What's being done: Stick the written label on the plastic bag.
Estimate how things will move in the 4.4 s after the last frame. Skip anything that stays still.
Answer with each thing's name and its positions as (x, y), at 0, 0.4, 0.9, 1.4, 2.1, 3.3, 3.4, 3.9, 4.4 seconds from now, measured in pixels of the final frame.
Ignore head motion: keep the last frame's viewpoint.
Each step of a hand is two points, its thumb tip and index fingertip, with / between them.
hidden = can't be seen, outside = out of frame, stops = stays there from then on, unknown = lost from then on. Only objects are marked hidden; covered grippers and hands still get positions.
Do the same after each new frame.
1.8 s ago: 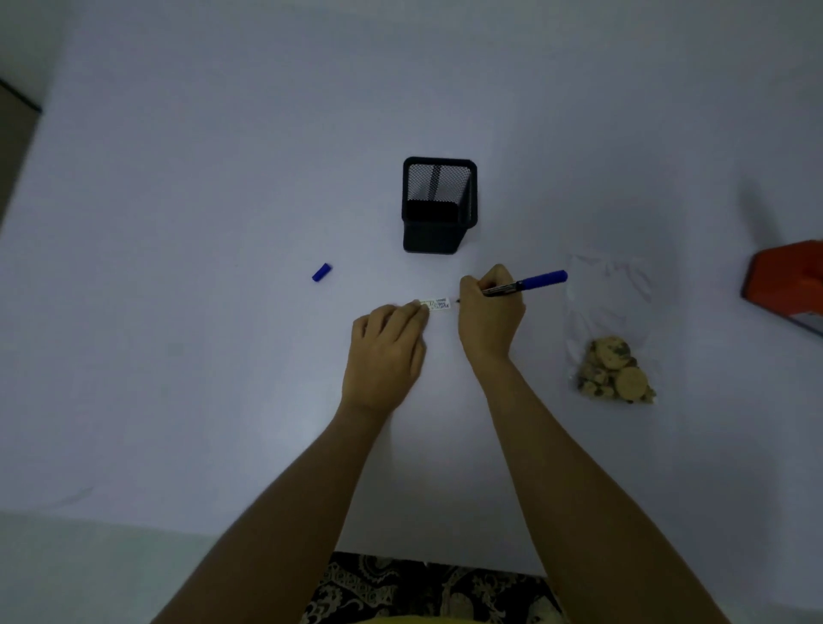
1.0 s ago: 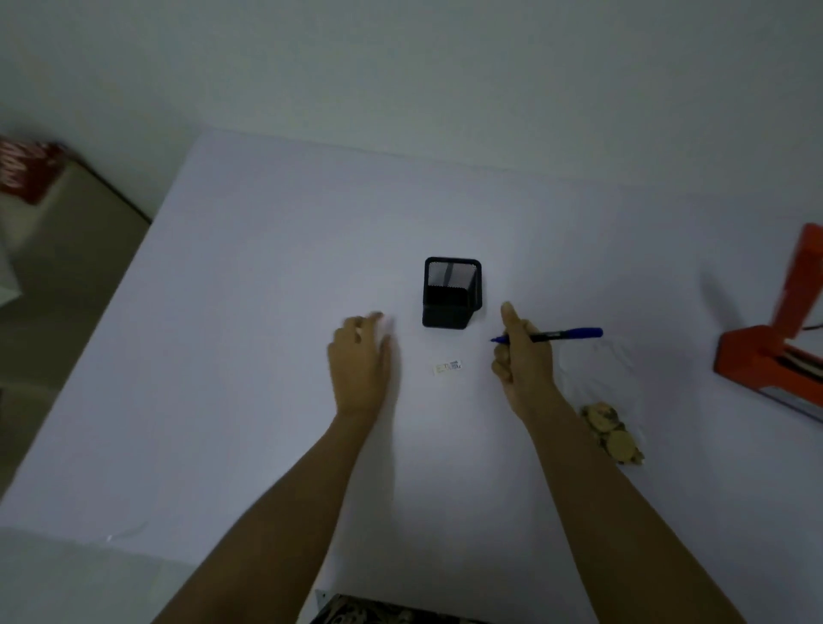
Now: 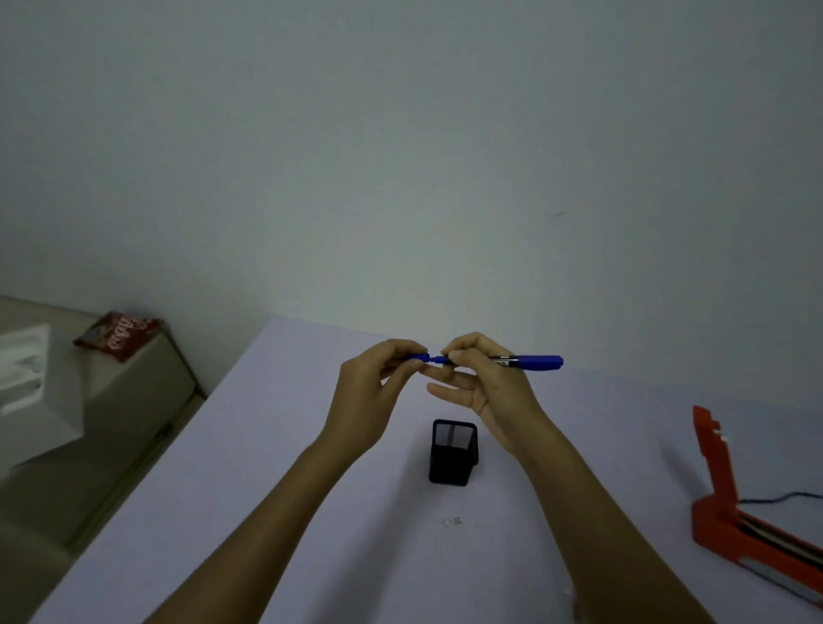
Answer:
blue marker pen: (499, 362) (496, 357) (508, 349) (490, 420) (468, 438) (458, 430) stops
small blue marker cap: (419, 356) (427, 357) (445, 355) (463, 426) hidden hidden hidden hidden hidden
small written label: (451, 521) (451, 521) (451, 521) (451, 521) (451, 521) (455, 515) (458, 509) (456, 471) (454, 445)
left hand: (416, 361)/(426, 351) (415, 358)/(425, 351) (436, 351)/(445, 342) (434, 416)/(428, 401) (409, 434)/(410, 434) (452, 519)/(454, 515) (456, 511)/(458, 513) (453, 469)/(453, 459) (454, 448)/(452, 440)
right hand: (447, 356)/(446, 358) (442, 350)/(446, 355) (450, 343)/(459, 347) (485, 417)/(477, 422) (479, 424)/(488, 429) (464, 520)/(467, 519) (467, 511)/(471, 508) (465, 467)/(458, 470) (462, 442)/(452, 443)

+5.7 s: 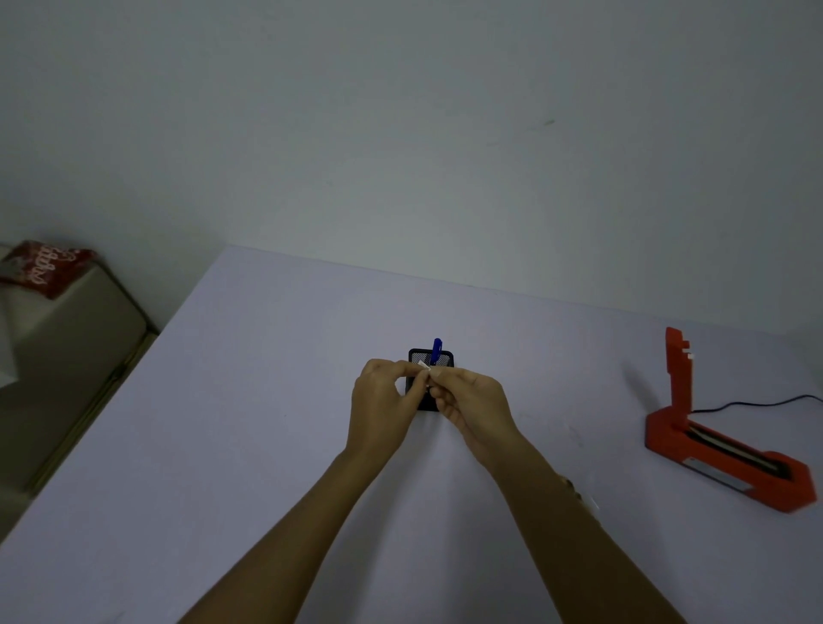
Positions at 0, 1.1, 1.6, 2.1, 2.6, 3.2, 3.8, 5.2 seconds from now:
small written label: (424, 367) (418, 367) (416, 372) (424, 375) (425, 379) (413, 410) (417, 435) (566, 446)
white label backing strip: hidden hidden hidden hidden hidden (425, 427) (420, 484) (420, 484)
left hand: (424, 372)/(426, 369) (420, 367)/(421, 367) (413, 363)/(415, 362) (415, 367)/(417, 368) (419, 366)/(420, 368) (403, 394)/(403, 400) (406, 427)/(405, 434) (558, 443)/(556, 445)
right hand: (433, 370)/(428, 372) (427, 379)/(424, 370) (427, 376)/(422, 367) (427, 382)/(425, 372) (430, 381)/(429, 373) (436, 435)/(432, 431) (430, 440)/(424, 432) (570, 450)/(572, 448)

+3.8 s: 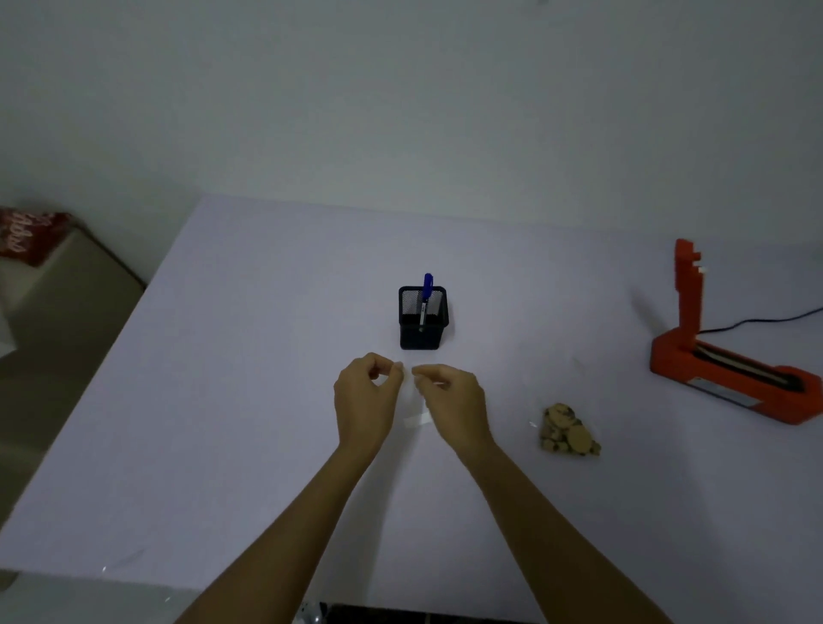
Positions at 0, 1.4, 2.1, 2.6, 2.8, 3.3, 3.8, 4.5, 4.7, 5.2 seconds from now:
small written label: (408, 372) (564, 378) (554, 385) (560, 384) (560, 384) (559, 384) (559, 385) (558, 383) (558, 383) (531, 285)
clear plastic bag of round slices: (566, 410) (566, 410) (566, 410) (566, 410) (566, 410) (566, 410) (566, 410) (566, 410) (564, 405) (535, 306)
left hand: (396, 365)/(396, 371) (559, 372)/(557, 374) (546, 377)/(545, 378) (547, 377)/(544, 373) (544, 375)/(544, 371) (546, 376)/(544, 373) (555, 382)/(542, 379) (536, 398)/(527, 409) (536, 408)/(529, 409) (512, 313)/(502, 309)
right hand: (423, 376)/(417, 369) (572, 378)/(574, 377) (564, 383)/(567, 383) (575, 382)/(581, 377) (574, 381)/(582, 379) (577, 382)/(582, 379) (572, 390)/(583, 380) (589, 415)/(600, 407) (588, 418)/(592, 411) (559, 321)/(557, 310)

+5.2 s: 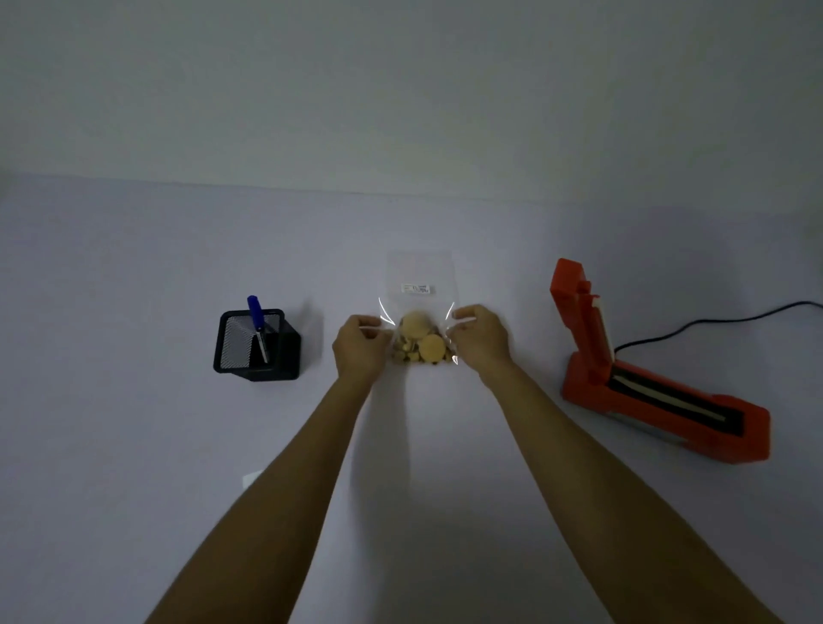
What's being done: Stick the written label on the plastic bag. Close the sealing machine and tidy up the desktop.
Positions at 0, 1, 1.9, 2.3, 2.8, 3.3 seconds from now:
orange-red heat sealing machine: (664, 407) (664, 407) (661, 406) (652, 399) (622, 344) (594, 285)
left hand: (387, 330)/(378, 322) (461, 394)/(456, 384) (635, 399)/(648, 347) (626, 427)/(661, 374) (593, 375)/(629, 318) (567, 310)/(598, 254)
right hand: (452, 334)/(452, 319) (571, 499)/(594, 467) (745, 470)/(762, 409) (742, 468)/(759, 403) (708, 394)/(735, 331) (668, 322)/(697, 271)

